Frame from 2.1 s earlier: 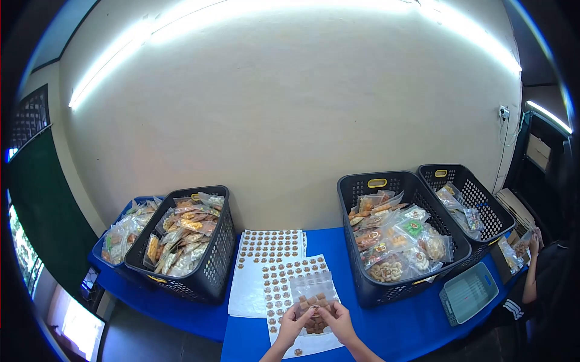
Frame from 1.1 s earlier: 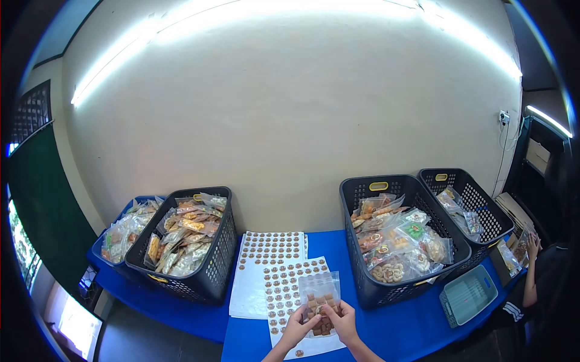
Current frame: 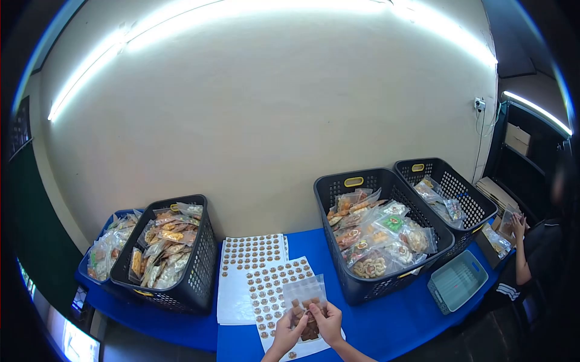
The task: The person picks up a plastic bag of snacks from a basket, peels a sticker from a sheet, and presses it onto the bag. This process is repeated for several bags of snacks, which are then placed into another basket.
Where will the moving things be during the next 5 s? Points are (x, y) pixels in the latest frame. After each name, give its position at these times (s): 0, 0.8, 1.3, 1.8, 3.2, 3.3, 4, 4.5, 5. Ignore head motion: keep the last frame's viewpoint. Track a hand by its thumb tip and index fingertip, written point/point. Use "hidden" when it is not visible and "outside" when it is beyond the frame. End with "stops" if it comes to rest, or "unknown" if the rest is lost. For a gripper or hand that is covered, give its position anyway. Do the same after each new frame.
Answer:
clear bag of brown square snacks: (305, 309) (300, 310) (292, 310) (294, 313) (300, 320) (301, 321) (304, 314) (289, 316) (317, 305)
left hand: (305, 318)/(303, 310) (294, 312)/(296, 312) (285, 309)/(288, 308) (289, 314)/(290, 310) (287, 302)/(290, 301) (292, 303)/(294, 301) (298, 302)/(300, 299) (274, 294)/(283, 298) (300, 315)/(294, 298)
right hand: (311, 306)/(311, 308) (305, 310)/(308, 310) (296, 318)/(299, 312) (295, 321)/(299, 311) (300, 321)/(302, 319) (303, 315)/(304, 311) (306, 310)/(309, 310) (296, 322)/(299, 321) (319, 308)/(318, 305)

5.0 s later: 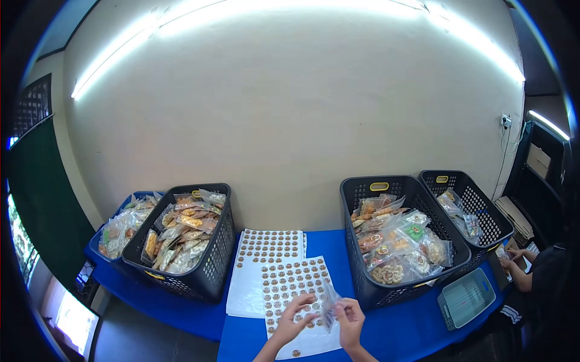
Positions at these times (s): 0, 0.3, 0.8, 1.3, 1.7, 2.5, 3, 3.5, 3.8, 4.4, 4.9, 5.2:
clear bag of brown square snacks: (330, 306) (314, 304) (309, 315) (293, 315) (309, 308) (403, 244) stops
clear bag of yellow stick snacks: (190, 222) (190, 222) (190, 222) (190, 222) (190, 222) (190, 222) (190, 222) (190, 222) (190, 222) (185, 222) (295, 300) (302, 309)
left hand: (316, 315)/(312, 297) (316, 311)/(313, 300) (305, 310)/(302, 307) (283, 297)/(286, 299) (312, 317)/(302, 297) (293, 305)/(294, 297) (207, 263)/(207, 256) (201, 233)/(199, 233) (207, 227)/(203, 226) (186, 217)/(184, 219) (269, 284)/(273, 282) (279, 301)/(280, 292)
right hand: (335, 309)/(336, 307) (324, 313)/(327, 299) (317, 311)/(319, 309) (311, 323)/(313, 322) (313, 315)/(314, 311) (388, 266)/(378, 263) (361, 298)/(356, 297) (339, 305)/(336, 308) (336, 310)/(332, 311) (319, 318)/(318, 316) (320, 320)/(313, 311) (321, 322)/(317, 319)

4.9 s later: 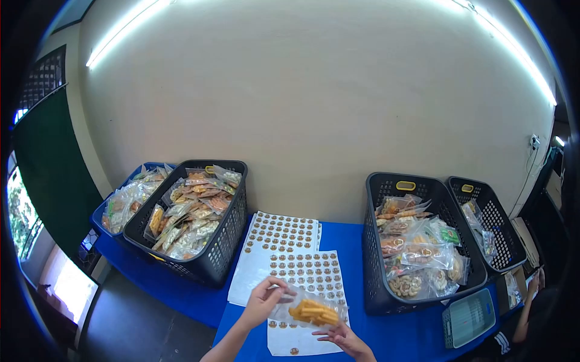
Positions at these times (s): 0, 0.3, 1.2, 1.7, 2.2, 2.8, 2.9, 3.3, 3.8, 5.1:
clear bag of yellow stick snacks: (308, 310) (314, 318) (286, 314) (203, 320) (218, 313) (239, 308) (241, 308) (278, 311) (325, 319) (327, 320)
round brown sticker: hidden hidden (340, 318) (340, 318) (341, 320) (347, 320) (347, 321) (353, 322) (355, 361) outside
left hand: (282, 290)/(286, 288) (290, 309)/(293, 298) (286, 325)/(286, 315) (204, 327)/(206, 320) (218, 321)/(221, 314) (241, 316)/(241, 308) (245, 317)/(245, 309) (278, 318)/(278, 309) (312, 323)/(316, 315) (326, 333)/(323, 320)
right hand: (331, 331)/(324, 319) (330, 331)/(326, 327) (302, 339)/(298, 332) (311, 335)/(313, 331) (346, 322)/(346, 316) (346, 324)/(346, 317) (345, 323)/(345, 320) (347, 318)/(345, 315) (330, 324)/(330, 317) (328, 319)/(329, 314)

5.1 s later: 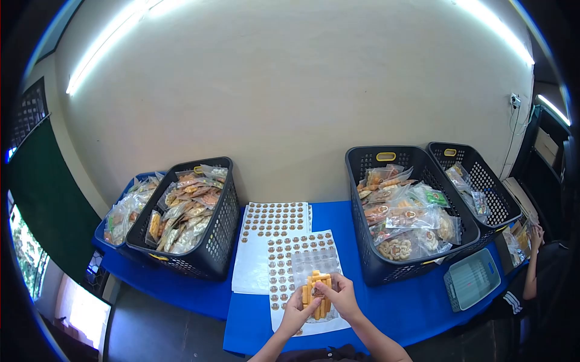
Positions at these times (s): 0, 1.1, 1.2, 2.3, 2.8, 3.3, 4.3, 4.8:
clear bag of yellow stick snacks: (317, 286) (319, 284) (318, 285) (301, 286) (300, 285) (272, 285) (267, 280) (273, 278)
round brown sticker: (318, 291) (317, 302) (321, 305) (291, 293) (276, 287) (230, 295) (231, 289) (231, 285)
left hand: (319, 300)/(315, 287) (311, 288)/(316, 285) (314, 292)/(318, 286) (292, 290)/(295, 289) (291, 289)/(294, 284) (270, 287)/(274, 284) (268, 277)/(269, 276) (271, 284)/(272, 277)
right hand: (319, 285)/(319, 281) (328, 290)/(323, 282) (326, 293)/(321, 286) (306, 289)/(302, 289) (306, 286)/(300, 288) (278, 290)/(276, 288) (270, 292)/(275, 284) (279, 283)/(277, 280)

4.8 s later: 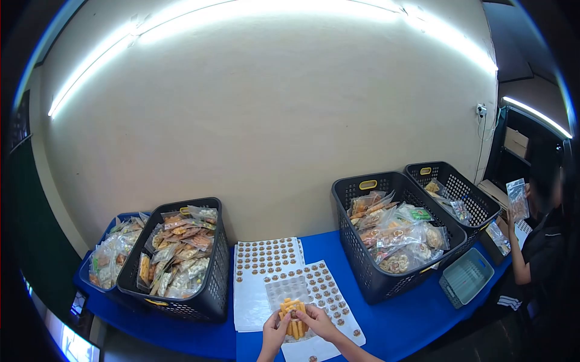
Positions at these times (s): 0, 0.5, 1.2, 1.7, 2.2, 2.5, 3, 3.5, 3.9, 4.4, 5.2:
clear bag of yellow stick snacks: (290, 310) (288, 314) (290, 318) (295, 319) (292, 317) (294, 319) (297, 333) (308, 326) (302, 329) (296, 316) (283, 325)
round brown sticker: (294, 314) (288, 319) (288, 323) (291, 324) (291, 322) (293, 322) (293, 338) (307, 333) (299, 337) hidden hidden
left hand: (289, 316)/(288, 309) (283, 316)/(283, 313) (278, 319)/(280, 320) (283, 320)/(286, 319) (286, 322)/(286, 319) (283, 316)/(285, 314) (290, 316)/(292, 315) (294, 312)/(292, 312) (283, 313)/(287, 314) (301, 326)/(286, 309) (275, 313)/(274, 312)
right hand: (298, 313)/(294, 311) (290, 315)/(287, 314) (285, 329)/(287, 319) (294, 325)/(291, 320) (294, 321)/(290, 318) (292, 326)/(291, 322) (297, 317)/(295, 314) (316, 307)/(312, 305) (316, 314)/(308, 314) (301, 315)/(296, 309) (289, 314)/(289, 314)

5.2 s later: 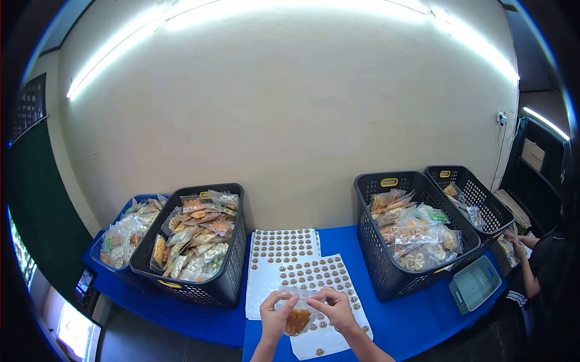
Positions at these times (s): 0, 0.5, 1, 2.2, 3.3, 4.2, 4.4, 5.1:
clear bag of yellow stick snacks: (298, 315) (294, 316) (316, 296) (393, 225) stops
clear bag of orange wafer sticks: (218, 226) (218, 226) (218, 226) (218, 226) (219, 223) (322, 295) (306, 307) (245, 299)
left hand: (296, 300)/(294, 300) (286, 296)/(289, 297) (317, 314)/(301, 290) (239, 287)/(241, 279) (216, 232)/(217, 228) (305, 311)/(302, 297) (305, 316)/(303, 308) (249, 309)/(249, 303)
right hand: (310, 303)/(310, 303) (312, 304)/(311, 305) (329, 292)/(328, 289) (373, 276)/(368, 276) (342, 293)/(340, 293) (330, 302)/(323, 304) (321, 315)/(316, 318) (353, 320)/(354, 315)

